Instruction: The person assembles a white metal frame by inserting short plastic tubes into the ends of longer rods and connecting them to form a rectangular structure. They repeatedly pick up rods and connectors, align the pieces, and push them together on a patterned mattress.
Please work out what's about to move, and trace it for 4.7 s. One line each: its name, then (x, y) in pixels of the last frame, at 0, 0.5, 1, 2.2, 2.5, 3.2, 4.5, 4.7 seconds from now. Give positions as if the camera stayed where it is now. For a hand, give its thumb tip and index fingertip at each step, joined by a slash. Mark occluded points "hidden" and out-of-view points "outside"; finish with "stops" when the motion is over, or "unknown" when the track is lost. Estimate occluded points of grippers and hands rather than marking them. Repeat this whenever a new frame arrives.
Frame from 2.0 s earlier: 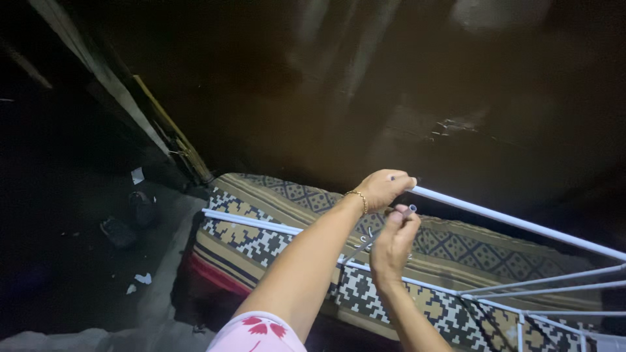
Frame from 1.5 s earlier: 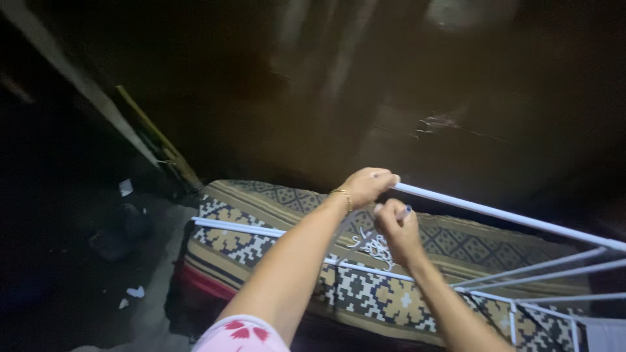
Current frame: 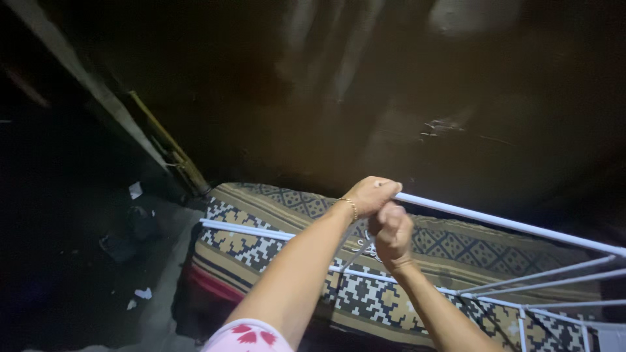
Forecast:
white metal rack frame: (558, 282) (561, 280) (566, 286) (559, 290) (564, 293) (566, 294) (559, 288) (566, 286)
white metal rod: (375, 240) (385, 234) (369, 247) (378, 241) (377, 248) (367, 252) (431, 213) (427, 211)
left hand: (398, 186)/(388, 201) (395, 187)/(389, 201) (395, 193)/(385, 204) (393, 194)/(383, 208) (395, 195)/(386, 209) (396, 194)/(388, 206) (371, 185)/(365, 178) (380, 186)/(374, 183)
right hand: (393, 209)/(384, 224) (388, 212)/(386, 222) (360, 229)/(376, 242) (382, 224)/(377, 229) (385, 224)/(382, 243) (371, 256)/(363, 247) (416, 193)/(415, 192) (416, 192)/(415, 190)

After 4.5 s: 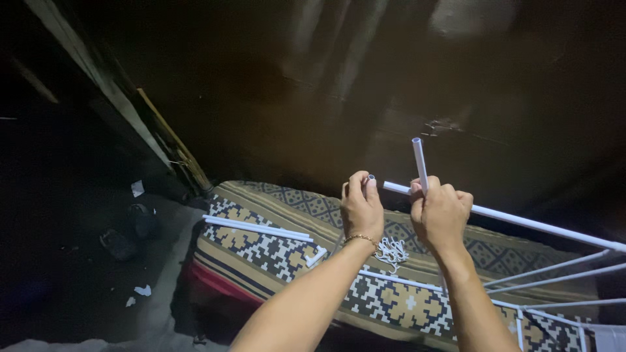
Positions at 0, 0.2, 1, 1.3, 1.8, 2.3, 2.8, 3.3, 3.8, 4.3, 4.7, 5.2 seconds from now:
white metal rack frame: (553, 279) (559, 276) (554, 276) (557, 275) (563, 283) (557, 283) (560, 279) (558, 276) (560, 277) (562, 280) stops
white metal rod: (352, 220) (359, 219) (352, 241) (342, 229) (352, 231) (357, 236) (358, 232) (352, 226) (352, 230) stops
left hand: (372, 180)/(366, 174) (381, 181)/(375, 179) (362, 235)/(374, 235) (357, 208)/(356, 207) (381, 184)/(377, 209) (387, 212)/(370, 211) (395, 188)/(394, 207) (390, 192)/(375, 187) (373, 203)/(368, 191) (393, 206)/(381, 223) (378, 200)/(362, 207) (378, 189)/(380, 208)

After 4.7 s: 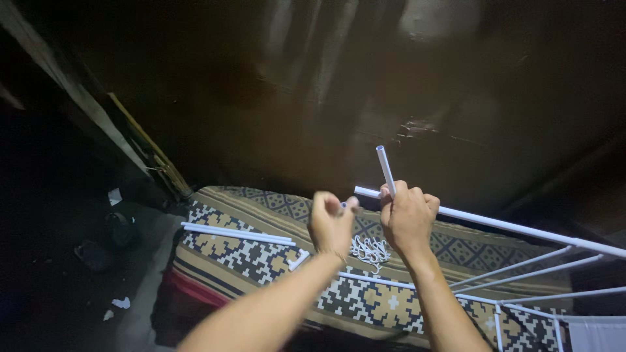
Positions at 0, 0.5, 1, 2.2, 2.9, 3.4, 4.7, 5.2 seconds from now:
white metal rod: (330, 235) (333, 234) (333, 230) (334, 238) (336, 248) (329, 231) (338, 237) (330, 234)
left hand: (355, 201)/(339, 209) (355, 190)/(357, 208) (360, 202)/(344, 196) (364, 222)/(349, 222) (373, 243)/(353, 255) (354, 182)/(348, 200) (375, 214)/(359, 222) (353, 217)/(337, 218)

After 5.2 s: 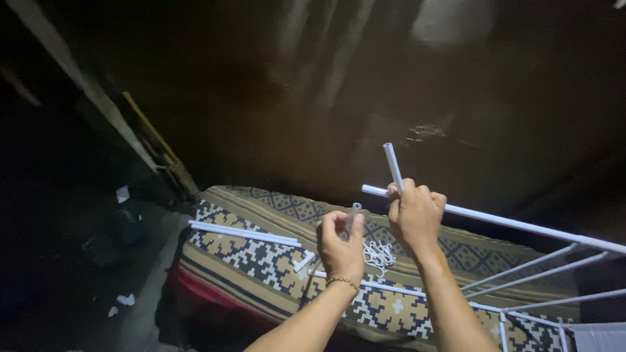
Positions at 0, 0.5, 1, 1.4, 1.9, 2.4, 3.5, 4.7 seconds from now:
white metal rack frame: (534, 276) (536, 279) (535, 280) (536, 277) (540, 283) (545, 286) (538, 283) (492, 275)
white metal rod: (404, 203) (403, 206) (401, 206) (402, 205) (406, 208) (398, 213) (277, 211) (228, 254)
white metal rod: (338, 236) (342, 237) (342, 243) (335, 240) (336, 234) (370, 195) (272, 215) (222, 253)
left hand: (361, 220)/(346, 221) (364, 217)/(359, 213) (374, 218)/(357, 238) (356, 227)/(344, 225) (355, 195)/(362, 220) (411, 170)/(380, 158) (223, 191)/(243, 194) (199, 196)/(205, 213)
right hand: (395, 194)/(395, 191) (392, 196)/(392, 194) (393, 196)/(393, 193) (392, 193)/(394, 192) (394, 200)/(393, 196) (392, 207)/(396, 203) (383, 210)/(389, 196) (388, 201)/(392, 190)

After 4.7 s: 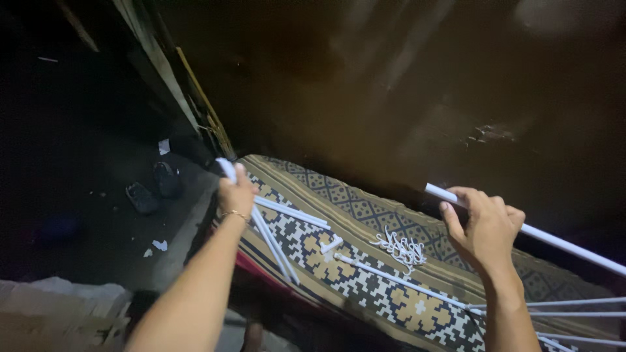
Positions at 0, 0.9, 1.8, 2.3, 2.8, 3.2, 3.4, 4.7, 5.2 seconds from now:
white metal rack frame: (558, 311) (565, 304) (547, 291) (474, 276) (452, 264) (474, 265) (485, 267) (506, 255) (516, 269)
white metal rod: (262, 227) (361, 221) (389, 233) (408, 222) (408, 212) (411, 209) (412, 214) (398, 140) (392, 136)
white metal rod: (256, 225) (376, 212) (386, 210) (405, 200) (406, 192) (408, 193) (411, 208) (391, 136) (387, 132)
left hand: (242, 165)/(245, 183) (418, 209)/(415, 184) (338, 204)/(335, 194) (284, 222)/(289, 210) (295, 222)/(296, 211) (407, 240)/(404, 197) (406, 225)/(408, 216) (423, 128)/(416, 139) (417, 120)/(408, 131)
right hand: (444, 206)/(451, 194) (433, 188)/(455, 152) (428, 190)/(440, 194) (446, 187)/(454, 188) (429, 183)/(437, 184) (436, 182)/(446, 182) (437, 185)/(453, 187) (528, 180)/(519, 166) (592, 272)/(564, 266)

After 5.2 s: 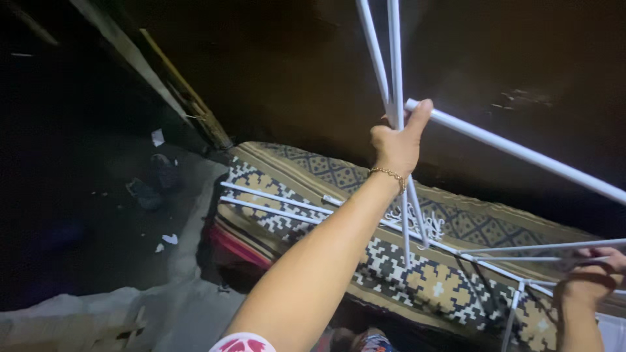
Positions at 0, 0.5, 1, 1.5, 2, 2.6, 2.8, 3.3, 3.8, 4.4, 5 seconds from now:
white metal rack frame: (548, 257) (514, 222) (474, 184) (450, 164) (435, 156) (432, 160) (431, 160) (425, 164) stops
white metal rod: (399, 122) (348, 85) (265, 72) (232, 93) (238, 175) (266, 225) (270, 228) (272, 222) (303, 203) (309, 208) (311, 207)
white metal rod: (393, 117) (352, 79) (266, 66) (236, 96) (234, 169) (264, 212) (273, 225) (271, 219) (304, 199) (308, 204) (311, 202)
left hand: (430, 101)/(419, 114) outside/(367, 16) outside/(264, 10) (223, 36)/(231, 54) (247, 146)/(248, 155) (262, 184)/(263, 194) (264, 182)/(267, 194) (253, 192)/(261, 202) (239, 199)/(247, 206) (254, 207)/(256, 213) (251, 207)/(253, 214)
right hand: outside/(602, 246) (606, 214)/(566, 216) (532, 154)/(514, 163) (478, 120)/(467, 127) (459, 114)/(445, 122) (431, 146)/(438, 130) (423, 153)/(428, 147) (306, 240)/(305, 249) (327, 208)/(331, 201) (324, 219)/(319, 209) (333, 217)/(327, 203)

